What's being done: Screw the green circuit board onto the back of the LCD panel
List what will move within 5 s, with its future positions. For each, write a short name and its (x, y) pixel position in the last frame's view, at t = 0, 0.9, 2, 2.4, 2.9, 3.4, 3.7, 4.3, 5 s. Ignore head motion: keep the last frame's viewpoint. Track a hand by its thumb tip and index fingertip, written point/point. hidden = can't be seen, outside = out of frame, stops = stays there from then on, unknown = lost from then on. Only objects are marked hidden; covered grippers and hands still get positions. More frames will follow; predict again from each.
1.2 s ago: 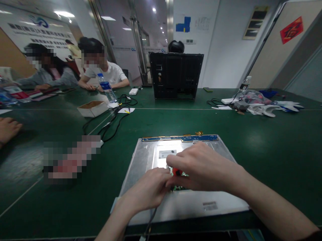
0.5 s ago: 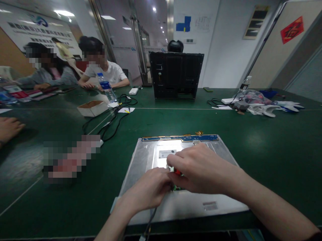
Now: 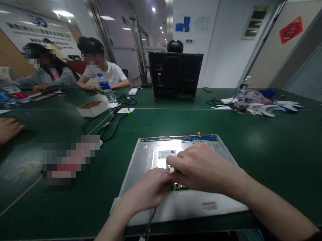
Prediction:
red-handled screwdriver: (177, 171) (179, 173) (180, 174) (179, 175) (178, 178) (174, 180) (174, 176) (177, 174) (178, 170)
right hand: (170, 176)/(176, 170) (172, 179)/(176, 173) (174, 181)/(177, 174) (175, 181)/(177, 174) (173, 186)/(174, 177) (172, 184)/(167, 176) (170, 183)/(171, 175) (174, 182)/(173, 173) (170, 175)/(170, 166)

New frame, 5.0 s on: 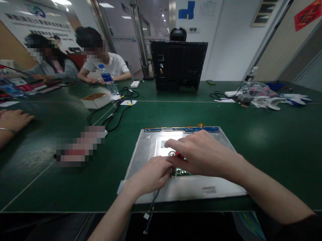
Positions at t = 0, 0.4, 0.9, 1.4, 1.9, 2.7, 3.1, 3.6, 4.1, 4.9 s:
left hand: (169, 171)/(171, 177) (170, 171)/(174, 176) (170, 170)/(173, 175) (171, 170)/(174, 176) (171, 172)/(173, 178) (167, 175)/(172, 179) stops
right hand: (171, 159)/(172, 152) (171, 158)/(175, 152) (174, 162)/(176, 158) (179, 165)/(176, 161) (178, 160)/(175, 156) (176, 159)/(176, 155) (176, 158)/(174, 153) (175, 156)/(173, 152) (177, 160)/(171, 152) (176, 160)/(176, 156)

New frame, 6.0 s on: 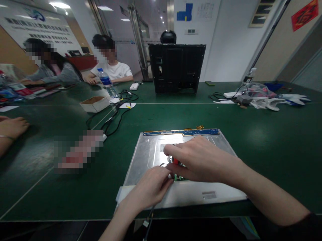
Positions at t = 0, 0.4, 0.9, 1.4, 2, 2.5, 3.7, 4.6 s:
right hand: (171, 167)/(172, 160) (173, 170)/(173, 165) (176, 171)/(172, 163) (175, 168)/(169, 160) (172, 170)/(171, 160) (175, 171)/(172, 164) (174, 168)/(172, 162) (169, 169)/(174, 162)

